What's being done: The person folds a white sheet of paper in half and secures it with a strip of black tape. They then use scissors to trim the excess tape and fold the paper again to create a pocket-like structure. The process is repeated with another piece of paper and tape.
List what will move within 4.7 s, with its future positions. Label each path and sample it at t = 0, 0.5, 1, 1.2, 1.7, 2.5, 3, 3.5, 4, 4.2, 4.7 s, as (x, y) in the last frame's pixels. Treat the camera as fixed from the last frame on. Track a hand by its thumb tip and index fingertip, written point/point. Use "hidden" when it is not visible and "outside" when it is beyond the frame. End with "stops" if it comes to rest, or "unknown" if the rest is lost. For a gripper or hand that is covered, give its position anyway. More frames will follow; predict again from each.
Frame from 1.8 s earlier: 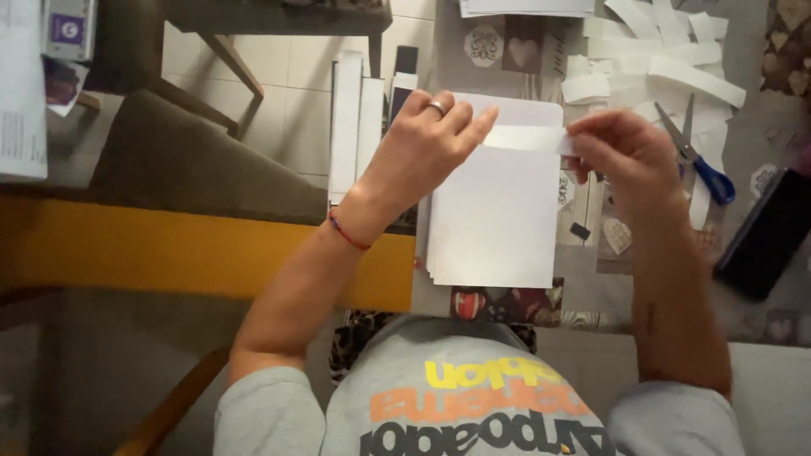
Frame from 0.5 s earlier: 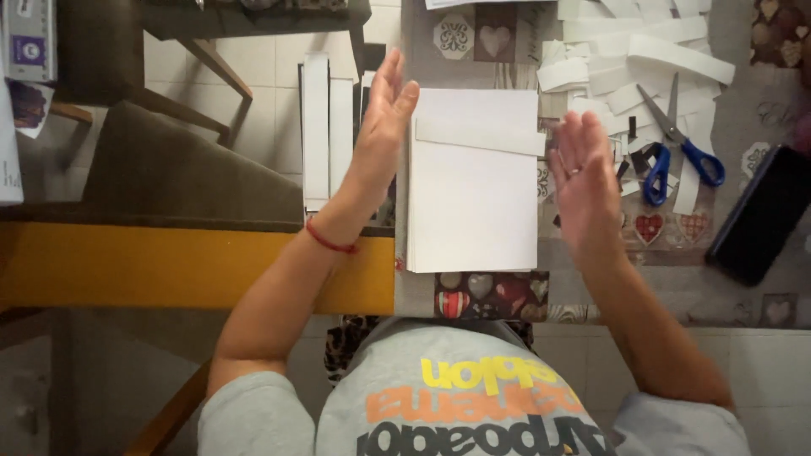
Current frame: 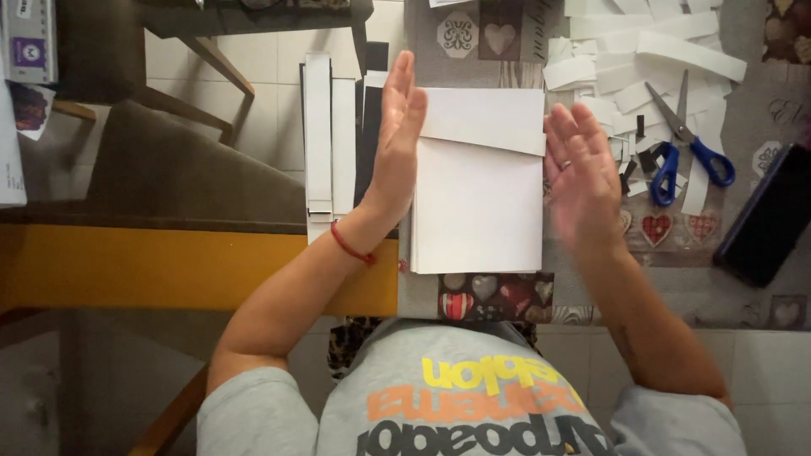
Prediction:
black adhesive strip: (482, 134) (482, 133) (485, 133) (485, 134) (484, 132) (485, 132) (485, 133) (488, 132) (538, 151) (543, 141) (587, 134)
blue-handled scissors: (684, 134) (684, 134) (684, 134) (684, 134) (684, 134) (684, 134) (684, 134) (684, 134) (684, 134) (684, 134) (680, 152)
left hand: (421, 94)/(405, 54) (450, 182)/(427, 76) (449, 182)/(428, 72) (447, 180)/(411, 77) (448, 179)/(414, 80) (447, 180)/(428, 84) (446, 182)/(452, 119) (447, 183)/(449, 142) (537, 161)/(546, 121) (591, 150)/(579, 148) (634, 136)/(622, 135)
right hand: (566, 140)/(574, 104) (534, 155)/(539, 119) (551, 144)/(546, 136) (555, 137)/(549, 130) (551, 125)/(552, 114) (551, 125)/(557, 113) (552, 127)/(557, 115) (550, 129)/(555, 112) (558, 145)/(580, 135) (626, 147)/(639, 143) (693, 200)/(709, 189)

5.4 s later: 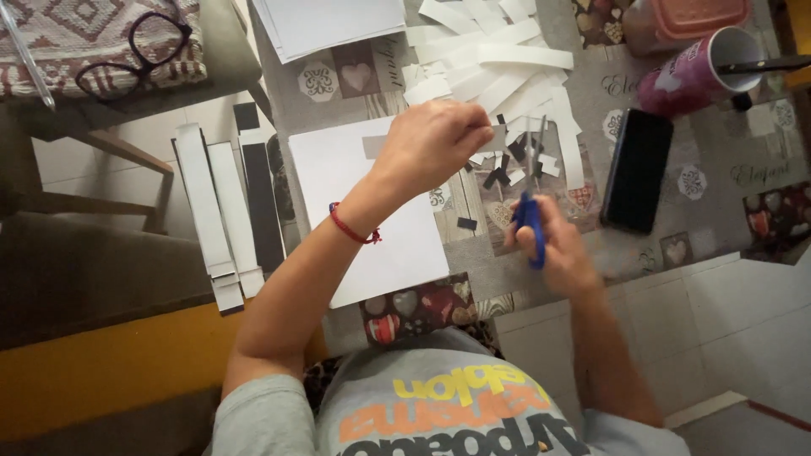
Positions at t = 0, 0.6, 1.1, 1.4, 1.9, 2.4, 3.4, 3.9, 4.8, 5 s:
black adhesive strip: (435, 141) (439, 144) (441, 145) (442, 145) (441, 144) (406, 174) (341, 204) (346, 206) (350, 201) (352, 199)
blue-handled scissors: (531, 190) (502, 198) (503, 197) (504, 197) (546, 162) (526, 163) (509, 151) stops
left hand: (488, 132)/(484, 133) (498, 143)/(492, 143) (498, 142)/(492, 145) (500, 140)/(495, 142) (502, 136)/(494, 140) (428, 135)/(431, 126) (365, 234)/(343, 169) (370, 243)/(347, 174) (379, 253)/(349, 172) (379, 254)/(350, 174)
right hand: (514, 228)/(512, 207) (478, 240)/(484, 220) (480, 235)/(485, 221) (480, 232)/(488, 224) (513, 200)/(544, 180) (515, 144)/(520, 127) (349, 189)/(347, 178) (351, 190)/(350, 184) (350, 182)/(355, 180) (353, 180)/(355, 178)

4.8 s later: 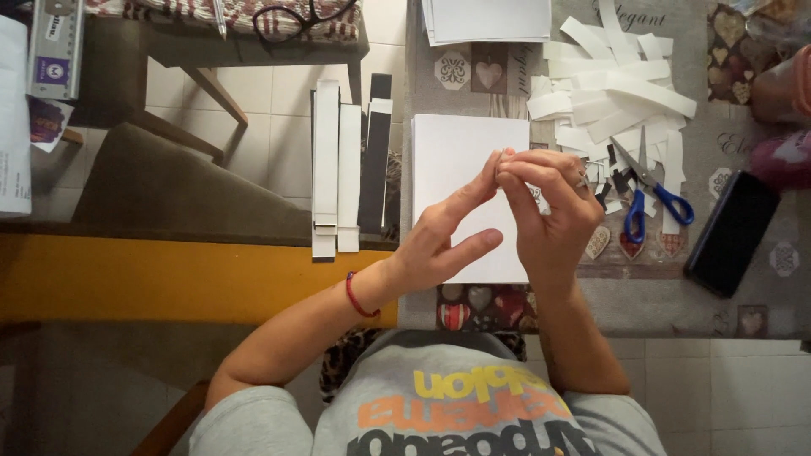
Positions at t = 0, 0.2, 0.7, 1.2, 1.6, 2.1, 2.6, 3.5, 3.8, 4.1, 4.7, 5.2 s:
black adhesive strip: (494, 184) (497, 182) (495, 182) (495, 182) (499, 182) (490, 189) (516, 164) (525, 261) (507, 264) (500, 221) (485, 159) (477, 162)
left hand: (508, 238)/(504, 157) (507, 239)/(503, 158) (509, 238)/(504, 158) (506, 238)/(504, 158) (510, 239)/(505, 159) (484, 197)/(486, 190) (441, 170)/(450, 171) (479, 243)/(492, 249) (450, 274)/(466, 276) (444, 226)/(453, 224) (436, 144)/(432, 151) (431, 144)/(429, 149)
right hand: (499, 166)/(505, 165) (504, 165)/(506, 163) (499, 169)/(504, 168) (499, 173)/(505, 169) (506, 169)/(507, 166) (495, 189)/(496, 196) (714, 146)/(710, 144) (552, 209)/(508, 240) (554, 253)/(526, 236) (558, 219)/(547, 206) (542, 162)/(536, 156) (538, 156)/(539, 146)

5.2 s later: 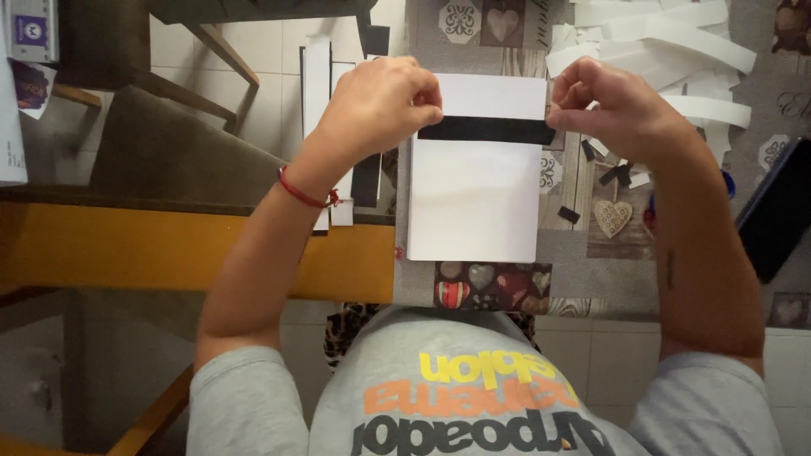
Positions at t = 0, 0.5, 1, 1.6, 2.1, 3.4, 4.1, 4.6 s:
left hand: (433, 109)/(432, 115) (417, 107)/(429, 115) (427, 106)/(420, 90) (423, 105)/(422, 90) (425, 105)/(423, 92) (426, 106)/(421, 95) (431, 110)/(403, 89) (444, 149)/(460, 102)
right hand: (555, 122)/(558, 111) (544, 116)/(553, 105) (543, 116)/(550, 101) (544, 117)/(549, 100) (544, 114)/(551, 97) (541, 115)/(550, 100) (537, 113)/(544, 104) (463, 176)/(469, 117)

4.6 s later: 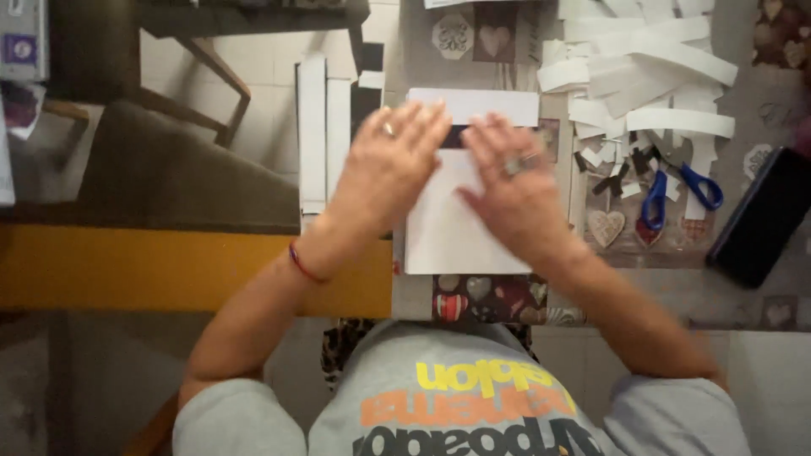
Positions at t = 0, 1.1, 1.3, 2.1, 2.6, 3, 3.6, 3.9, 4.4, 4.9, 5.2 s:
white sheet of paper: (466, 182) (466, 182) (466, 182) (473, 183) (606, 21) outside outside stops
black adhesive strip: (366, 111) (366, 111) (366, 111) (366, 111) (366, 111) (366, 111) (366, 111) (366, 111) (366, 111) (363, 147) (365, 147)
left hand: (438, 162)/(453, 116) (442, 192)/(427, 124) (445, 192)/(419, 118) (426, 149)/(404, 88) (357, 95)/(338, 46) (326, 75)/(309, 36) (365, 127)/(330, 44) (369, 165)/(338, 59) (371, 158)/(340, 62) stops
right hand: (457, 187)/(462, 131) (449, 210)/(490, 136) (452, 251)/(475, 172) (470, 279)/(462, 260) outside/(803, 2) outside (418, 26)/(418, 33) (369, 135)/(375, 86) (363, 133)/(381, 81) (362, 111)/(372, 82) (364, 100)/(373, 83)

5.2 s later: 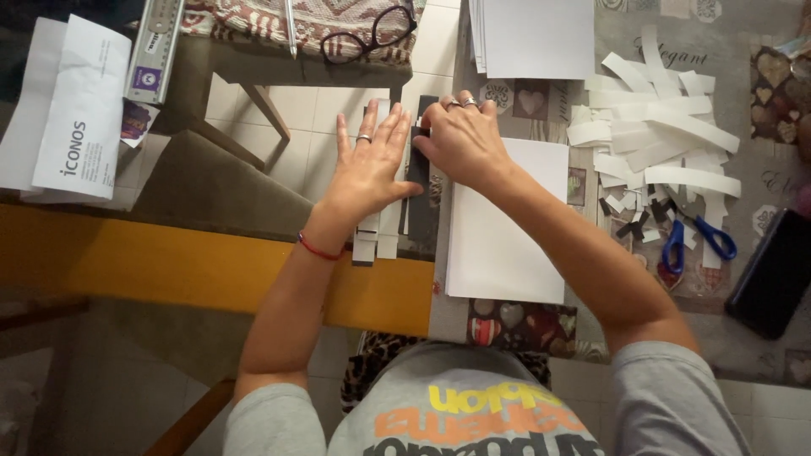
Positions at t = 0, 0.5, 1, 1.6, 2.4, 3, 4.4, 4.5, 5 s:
black adhesive strip: (418, 180) (420, 178) (476, 167) (569, 192) (577, 229) (560, 220) (571, 223) stops
left hand: (421, 193)/(408, 114) (420, 193)/(409, 117) (474, 186)/(492, 154) (527, 192)/(565, 166) (556, 239)/(564, 216) (546, 242)/(554, 208) (557, 252)/(565, 213) stops
right hand: (420, 141)/(428, 129) (417, 141)/(434, 131) (491, 140)/(498, 115) (592, 191)/(588, 175) (585, 225)/(583, 204) (549, 223)/(556, 215) (564, 219)/(572, 213) stops

